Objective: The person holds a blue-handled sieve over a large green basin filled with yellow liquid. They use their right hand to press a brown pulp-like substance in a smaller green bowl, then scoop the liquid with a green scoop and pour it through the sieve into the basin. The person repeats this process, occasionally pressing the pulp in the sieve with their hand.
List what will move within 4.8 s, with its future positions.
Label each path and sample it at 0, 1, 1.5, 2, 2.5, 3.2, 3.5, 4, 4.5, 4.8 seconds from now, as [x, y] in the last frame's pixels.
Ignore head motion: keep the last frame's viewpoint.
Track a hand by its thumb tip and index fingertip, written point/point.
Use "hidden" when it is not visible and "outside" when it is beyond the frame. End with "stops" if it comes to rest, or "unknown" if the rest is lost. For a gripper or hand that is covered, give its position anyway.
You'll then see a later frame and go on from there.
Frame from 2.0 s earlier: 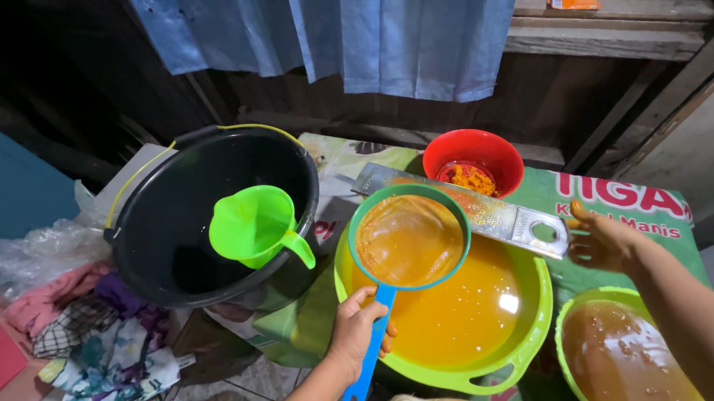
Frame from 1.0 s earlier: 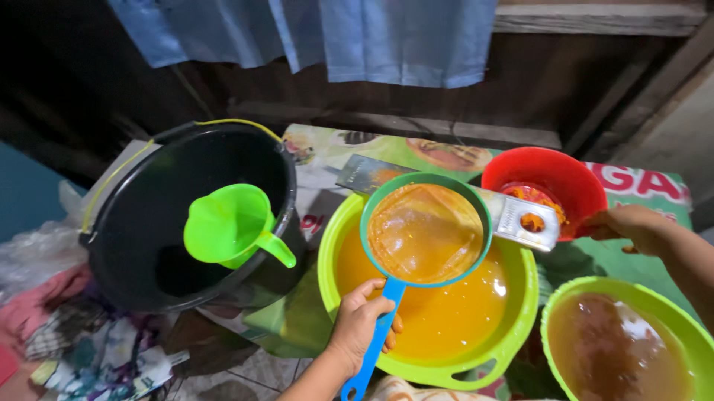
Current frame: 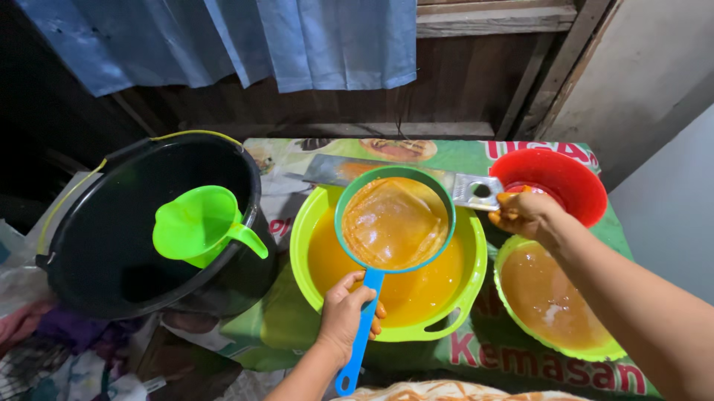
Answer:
blue-handled sieve: [393, 229] [404, 231] [415, 234] stops
long metal grater: [404, 178] [568, 181] stops
left hand: [372, 291]/[375, 276] [381, 292]/[384, 277] [391, 295]/[394, 279] stops
right hand: [503, 196]/[498, 198] [664, 241]/[655, 238] [528, 303]/[534, 273] [564, 284]/[540, 281] [536, 276]/[551, 276] [552, 282]/[537, 280] [548, 275]/[540, 279] [563, 308]/[552, 297] [551, 292]/[554, 287] [575, 223]/[572, 219]

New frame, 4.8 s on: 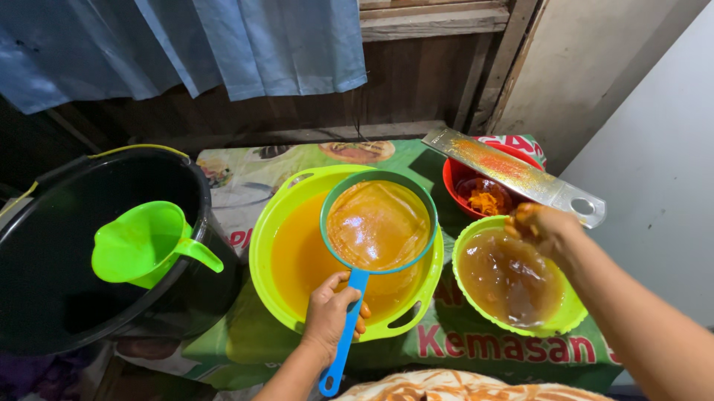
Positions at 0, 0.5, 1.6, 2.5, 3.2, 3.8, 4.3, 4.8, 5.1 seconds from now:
right hand: [522, 213]/[519, 209] [521, 232]/[517, 234] [506, 313]/[502, 312] [511, 311]/[504, 309] [519, 227]/[511, 223] [522, 261]/[518, 257] [505, 229]/[499, 221] [479, 289]/[482, 272] [490, 304]/[485, 303]

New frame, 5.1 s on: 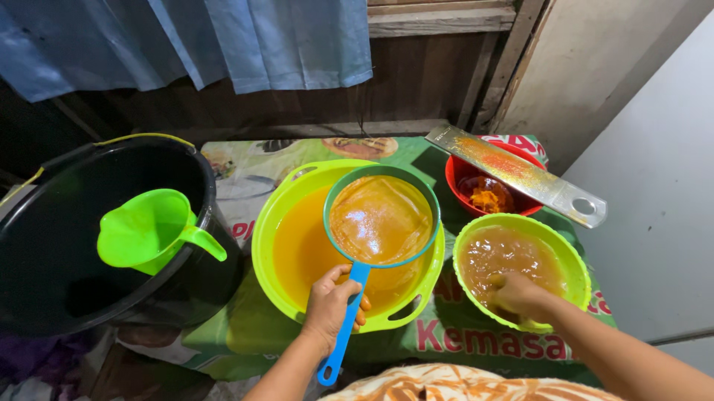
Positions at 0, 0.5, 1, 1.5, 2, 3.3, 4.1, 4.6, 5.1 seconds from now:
right hand: [492, 301]/[487, 299] [502, 265]/[485, 270] [498, 277]/[487, 275] [499, 285]/[494, 275] [492, 277]/[485, 266] [492, 271]/[486, 268] [523, 188]/[521, 188] [510, 279]/[502, 272] [511, 264]/[508, 252]

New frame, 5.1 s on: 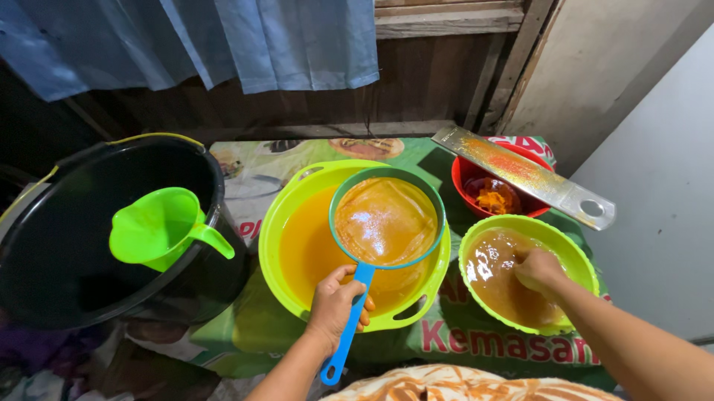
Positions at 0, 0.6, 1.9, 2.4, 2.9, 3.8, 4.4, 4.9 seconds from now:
right hand: [515, 267]/[513, 255] [518, 250]/[507, 246] [500, 302]/[489, 288] [492, 277]/[479, 283] [480, 296]/[469, 286] [484, 295]/[481, 270] [489, 301]/[479, 294] [492, 308]/[482, 303]

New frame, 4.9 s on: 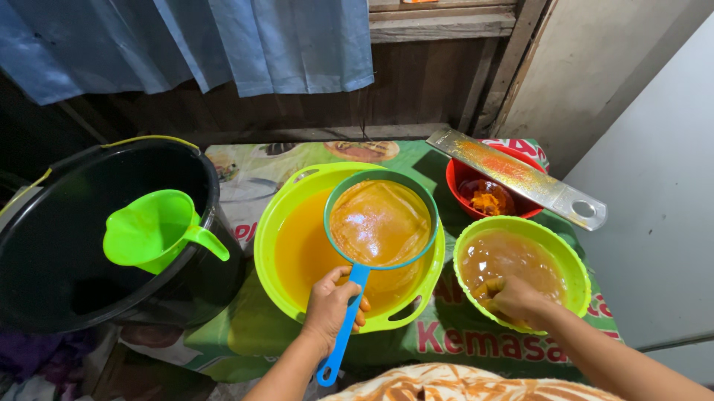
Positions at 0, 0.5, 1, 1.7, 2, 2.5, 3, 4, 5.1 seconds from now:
handful of brown pulp: hidden [485, 298] [483, 290] [522, 192] hidden hidden hidden [495, 301] hidden
right hand: [487, 310]/[478, 305] [482, 296]/[468, 289] [477, 296]/[469, 292] [527, 183]/[518, 180] [532, 188]/[531, 183] [491, 277]/[490, 255] [492, 307]/[488, 299] [488, 292]/[476, 286] [525, 256]/[528, 251]

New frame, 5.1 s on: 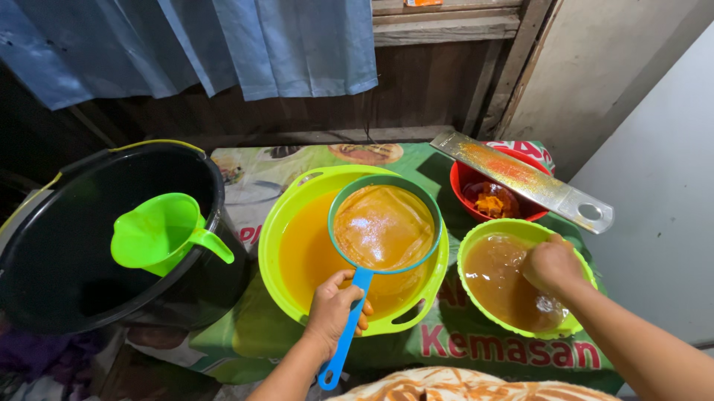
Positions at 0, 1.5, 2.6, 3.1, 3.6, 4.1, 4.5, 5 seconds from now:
handful of brown pulp: hidden [498, 281] [504, 296] [511, 285] [517, 274] [525, 266] [526, 260] hidden
right hand: [531, 260]/[534, 255] [507, 275]/[494, 271] [499, 286]/[492, 279] [515, 303]/[503, 296] [517, 265]/[509, 261] [521, 249]/[509, 247] [525, 251]/[515, 243] [538, 204]/[537, 200]

